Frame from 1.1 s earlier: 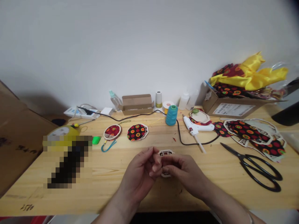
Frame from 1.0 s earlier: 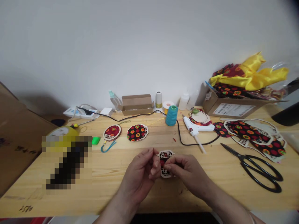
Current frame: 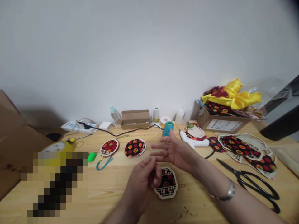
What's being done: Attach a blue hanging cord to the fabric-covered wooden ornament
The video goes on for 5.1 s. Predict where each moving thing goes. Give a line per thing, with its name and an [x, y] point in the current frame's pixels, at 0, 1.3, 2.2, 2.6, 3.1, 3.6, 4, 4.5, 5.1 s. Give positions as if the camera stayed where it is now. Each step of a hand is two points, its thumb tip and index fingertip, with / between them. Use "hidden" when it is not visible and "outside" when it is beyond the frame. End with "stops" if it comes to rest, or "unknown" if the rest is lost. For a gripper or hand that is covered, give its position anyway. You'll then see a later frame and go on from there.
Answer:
thin gold thread: hidden [148, 164] [170, 132] [170, 120] [175, 122] [173, 122] [173, 122] [174, 122] [176, 138]
left hand: [157, 157]/[161, 162] [143, 165]/[145, 170] [167, 135]/[169, 140] [170, 124]/[172, 131] [175, 131]/[175, 138] [171, 129]/[174, 134] [172, 131]/[176, 136] [172, 131]/[174, 135] [174, 146]/[174, 150]

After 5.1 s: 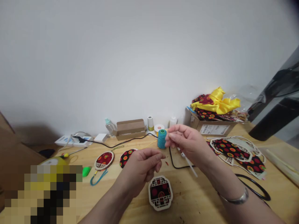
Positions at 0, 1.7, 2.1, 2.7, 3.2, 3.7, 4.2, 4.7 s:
thin gold thread: [165, 147] [154, 178] [157, 183] [163, 179] [166, 177] [165, 181] [162, 176] [166, 178]
left hand: [163, 155]/[165, 159] [154, 177]/[156, 190] [155, 179]/[158, 188] [162, 186]/[167, 193] [166, 187]/[169, 194] [161, 186]/[168, 183] [159, 178]/[165, 170] [162, 181]/[163, 194]

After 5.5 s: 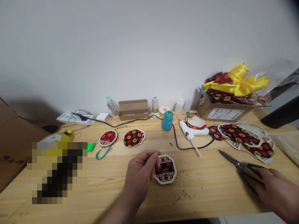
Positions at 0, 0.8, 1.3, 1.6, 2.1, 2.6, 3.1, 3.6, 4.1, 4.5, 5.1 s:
large black scissors: [247, 170] [187, 188] [186, 183] [186, 185] [185, 186] [222, 178] [233, 180] stops
thin gold thread: [160, 153] [161, 154] [163, 156] [164, 157] [164, 158] [158, 155] [164, 158] [168, 164] [160, 159] [157, 160] [157, 149]
left hand: [158, 153]/[161, 154] [158, 157]/[162, 160] [161, 160]/[167, 160] [162, 162]/[168, 157] [162, 162]/[168, 157] [158, 156]/[160, 166] [163, 159]/[166, 172] [169, 167]/[175, 172] [158, 158]/[162, 157] [151, 153]/[155, 154] [129, 145]/[132, 146]
right hand: [256, 175]/[251, 173] [196, 182]/[180, 210] [194, 176]/[180, 205] [190, 179]/[177, 205] [188, 184]/[184, 207] [225, 185]/[226, 184] [198, 164]/[193, 161] [169, 162]/[169, 165] [161, 161]/[150, 151] [161, 165]/[160, 168] [178, 149]/[179, 151]

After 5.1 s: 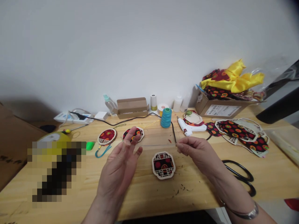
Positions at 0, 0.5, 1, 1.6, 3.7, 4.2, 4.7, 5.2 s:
large black scissors: [231, 170] [231, 170] [231, 170] [231, 170] [181, 153] [185, 151] [200, 172] [191, 185]
thin gold thread: [156, 145] [171, 149] [166, 156] [166, 157] [163, 159] [168, 159] [161, 153] [161, 152]
left hand: [128, 142]/[131, 142] [119, 143]/[124, 135] [166, 158]/[174, 154] [168, 159]/[171, 163] unknown
right hand: [176, 145]/[177, 147] [176, 148]/[177, 152] [170, 155]/[168, 162] [171, 151]/[168, 156] [166, 159]/[171, 158] [169, 157]/[175, 156] [184, 180]/[189, 173] [180, 192]/[188, 193]

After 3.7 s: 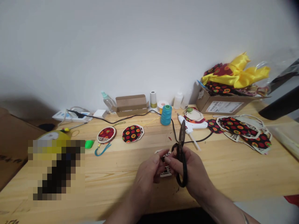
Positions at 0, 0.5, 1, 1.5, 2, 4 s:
large black scissors: [181, 152] [186, 150] [201, 172] [191, 184] [190, 183] [244, 161]
thin gold thread: [163, 157] [168, 157] [160, 151] [160, 150] [164, 155] [154, 147]
right hand: [166, 157]/[171, 156] [169, 155]/[175, 154] [184, 178]/[189, 171] [181, 190]/[188, 191] [174, 185]/[180, 187] [242, 163]/[250, 170]

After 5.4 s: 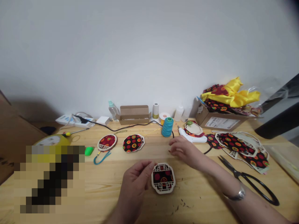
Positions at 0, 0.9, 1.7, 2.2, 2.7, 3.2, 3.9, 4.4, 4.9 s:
thin gold thread: [156, 163] [155, 166] [151, 162] [161, 163] [162, 169] [160, 168] [159, 168] [164, 161] [166, 164]
small metal needle: hidden [182, 57] [165, 148] [163, 161] hidden hidden hidden hidden hidden
left hand: [154, 164]/[156, 164] [157, 165]/[158, 170] [150, 163]/[151, 162] [160, 162]/[164, 166] [161, 161]/[167, 166] [159, 159]/[161, 162] [156, 158]/[158, 159] [161, 160]/[163, 167] [166, 164]/[170, 174]
right hand: [173, 151]/[173, 155] [184, 48]/[185, 51] [166, 148]/[166, 151] [167, 161]/[165, 165] [168, 176]/[163, 179] [167, 177]/[162, 179] [168, 177]/[164, 182] [169, 161]/[166, 157] [170, 162]/[169, 167]

